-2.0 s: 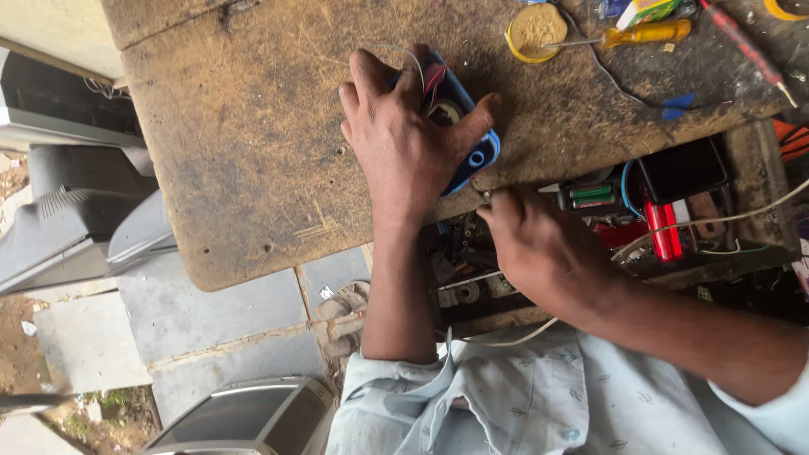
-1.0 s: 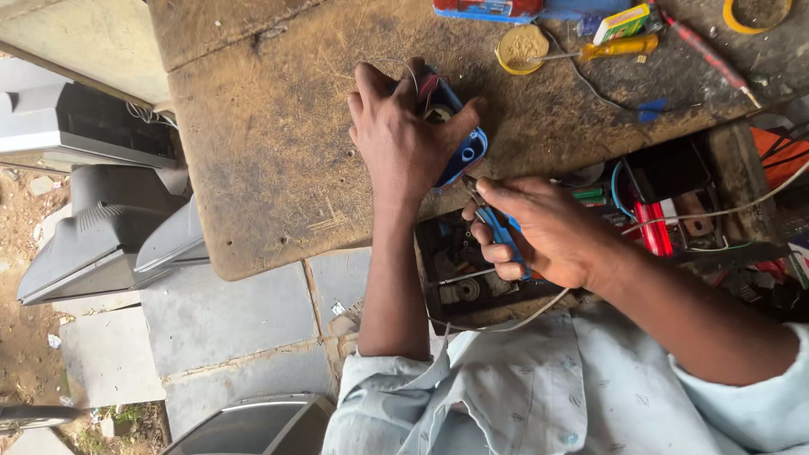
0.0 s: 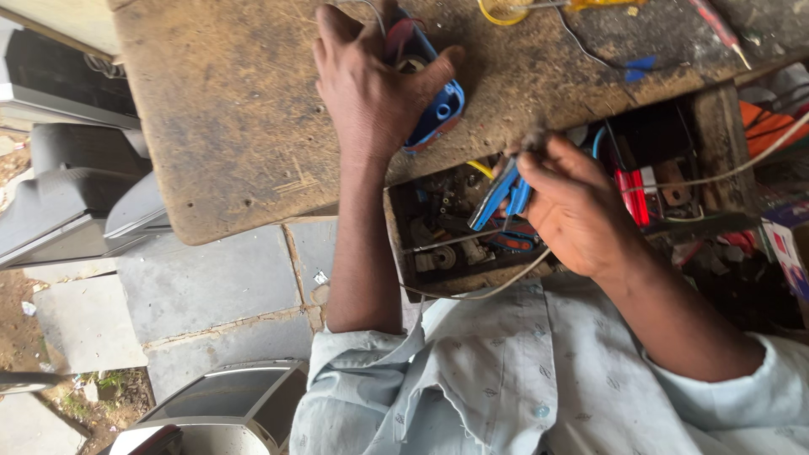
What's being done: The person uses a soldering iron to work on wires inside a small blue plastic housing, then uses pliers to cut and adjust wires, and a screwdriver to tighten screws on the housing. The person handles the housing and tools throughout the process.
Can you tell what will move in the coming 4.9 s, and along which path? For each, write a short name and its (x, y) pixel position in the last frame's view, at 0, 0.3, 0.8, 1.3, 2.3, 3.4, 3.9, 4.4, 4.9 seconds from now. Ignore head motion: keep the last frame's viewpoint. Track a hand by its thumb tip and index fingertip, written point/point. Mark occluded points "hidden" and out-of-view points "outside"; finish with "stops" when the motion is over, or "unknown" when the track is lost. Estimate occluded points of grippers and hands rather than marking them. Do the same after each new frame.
blue and red plastic housing: (420, 78) (417, 79) (413, 77) (418, 81) (414, 81) (419, 81) (431, 93) (430, 97) (428, 99)
blue-handled cutting pliers: (508, 186) (529, 209) (541, 192) (517, 204) (535, 187) (494, 219) (487, 219) (499, 223) (511, 217)
left hand: (455, 57)/(393, 26) (454, 59)/(388, 27) (452, 60)/(387, 19) (453, 57)/(386, 36) (451, 57)/(386, 22) (457, 61)/(389, 19) (459, 64)/(403, 48) stops
right hand: (532, 154)/(526, 151) (528, 183)/(526, 175) (560, 172)/(532, 142) (509, 212)/(515, 189) (506, 202)/(524, 192) (513, 236)/(503, 207) (493, 227)/(484, 206) (523, 241)/(502, 213) (535, 242)/(507, 218)

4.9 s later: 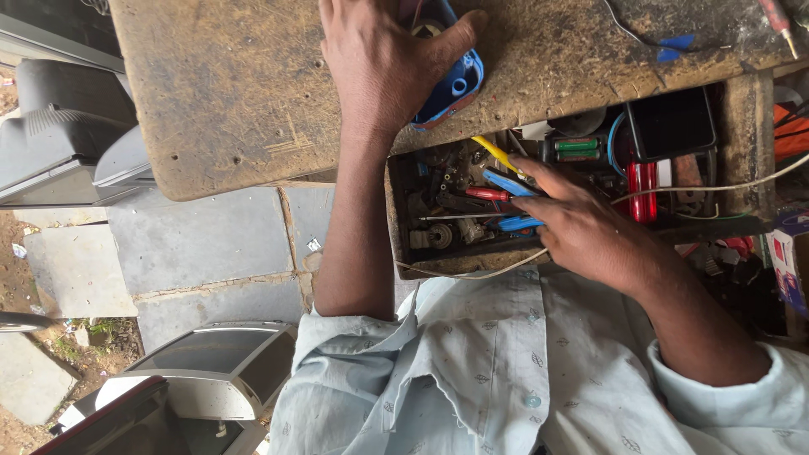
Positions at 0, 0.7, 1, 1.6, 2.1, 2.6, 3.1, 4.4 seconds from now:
blue and red plastic housing: (442, 61) (435, 47) (434, 45) (436, 46) (435, 47) (440, 42) stops
blue-handled cutting pliers: (518, 200) (506, 194) (514, 172) (504, 167) (493, 162) (473, 141) (479, 153) (485, 156)
left hand: (471, 20)/(417, 1) (477, 26)/outside (477, 26)/outside (479, 25)/outside (478, 25)/outside (476, 25)/outside (483, 29)/outside (483, 31)/outside
right hand: (541, 228)/(514, 200) (510, 203)/(523, 194) (523, 175)/(525, 148) (497, 174)/(505, 145) (490, 168)/(500, 144) (474, 150)/(490, 135) (479, 155)/(493, 139) (492, 163)/(514, 134)

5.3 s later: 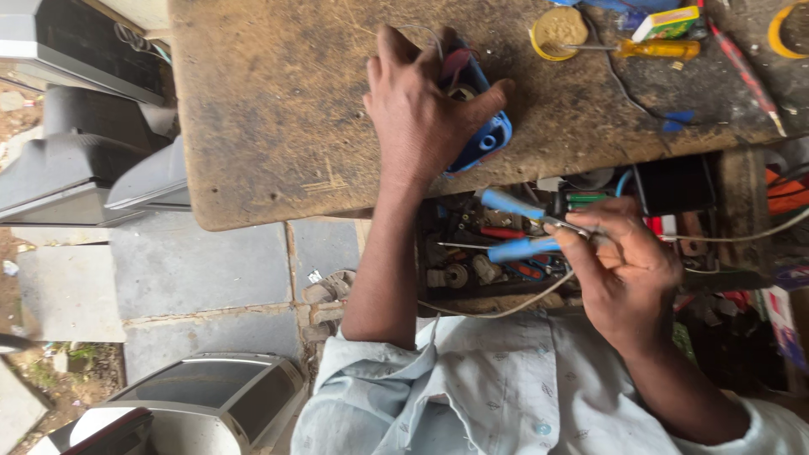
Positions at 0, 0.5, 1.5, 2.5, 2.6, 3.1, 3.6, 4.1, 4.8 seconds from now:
blue-handled cutting pliers: (531, 227) (539, 244) (531, 273) (525, 243) (522, 218) (509, 204) (503, 197) (494, 185) (490, 179)
right hand: (570, 230)/(576, 215) (564, 222)/(534, 199) (531, 260)/(504, 224) (535, 241)/(507, 215) (521, 235)/(520, 190) (491, 210)/(513, 172) (491, 208)/(509, 168) (482, 203)/(507, 166) (480, 201)/(497, 178)

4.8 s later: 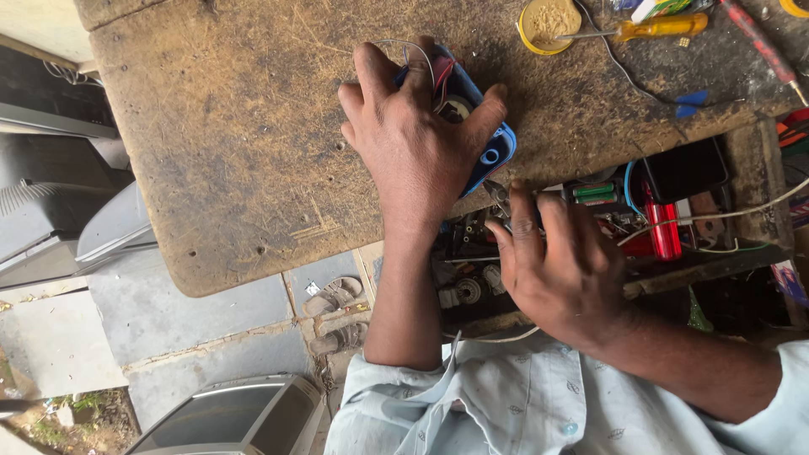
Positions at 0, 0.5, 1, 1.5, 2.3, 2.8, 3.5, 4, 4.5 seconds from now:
blue and red plastic housing: (468, 121) (464, 125) (465, 123) (461, 117) (459, 119) (458, 117) (458, 112) (457, 113) (450, 112)
blue-handled cutting pliers: (502, 203) (498, 203) (498, 202) (499, 196) (517, 221) (517, 207) (503, 192) (507, 197) (488, 190)
left hand: (501, 101)/(431, 58) (495, 105)/(429, 64) (495, 102)/(426, 65) (490, 98)/(424, 50) (492, 93)/(425, 61) (492, 91)/(425, 64) (491, 84)/(422, 65) (488, 89)/(423, 54) (484, 85)/(414, 41)
right hand: (494, 230)/(509, 201) (495, 224)/(509, 195) (498, 225)/(513, 185) (496, 219)/(508, 197) (523, 190)/(494, 213) (520, 218)/(527, 186) (506, 215)/(529, 183) (502, 208)/(515, 210) (510, 204)/(522, 200)

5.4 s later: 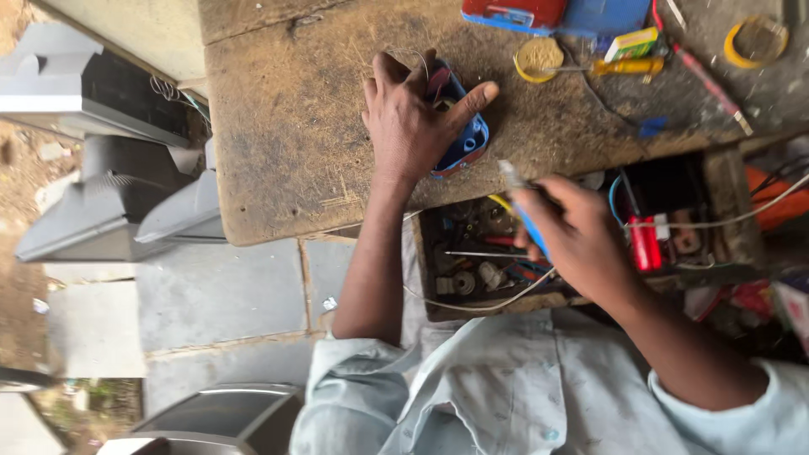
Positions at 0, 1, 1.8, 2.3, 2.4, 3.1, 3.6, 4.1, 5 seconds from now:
blue and red plastic housing: (450, 119) (453, 126) (454, 120) (465, 123) (468, 132) (483, 145) (489, 145) (493, 148) (493, 133)
blue-handled cutting pliers: (526, 212) (626, 242) (624, 250) (568, 225) (560, 221) (521, 208) (509, 191) (504, 194) (512, 214)
left hand: (494, 99)/(436, 64) (442, 166)/(389, 48) (478, 131)/(415, 45) (509, 138)/(448, 55) (488, 79)/(448, 47) (470, 47)/(452, 69) (468, 56)/(452, 71) (478, 67)/(456, 69) (472, 51)/(457, 63)
right hand: (520, 197)/(518, 213) (624, 251)/(620, 226) (616, 249)/(614, 227) (579, 236)/(566, 213) (558, 232)/(556, 204) (514, 216)/(524, 188) (513, 213)/(522, 182) (506, 212)/(513, 202) (498, 212)/(509, 212)

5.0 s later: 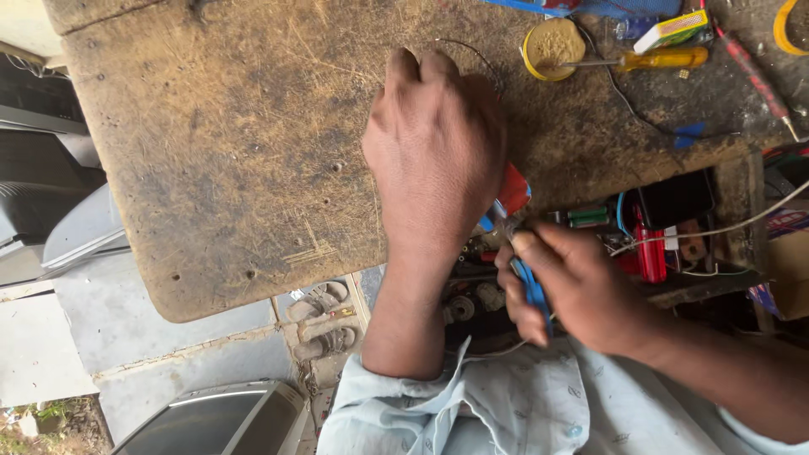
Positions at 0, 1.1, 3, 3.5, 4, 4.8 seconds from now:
blue and red plastic housing: (508, 190) (509, 185) hidden hidden (442, 172) (457, 177)
blue-handled cutting pliers: (522, 263) (517, 235) (501, 245) stops
long screwdriver with red-orange handle: hidden hidden (531, 293) (526, 300) (721, 373) (613, 319)
right hand: (508, 265)/(517, 258) (517, 246)/(531, 249) (582, 294)/(581, 274) (581, 314)/(578, 291) (690, 360)/(689, 322) (647, 351)/(667, 331)

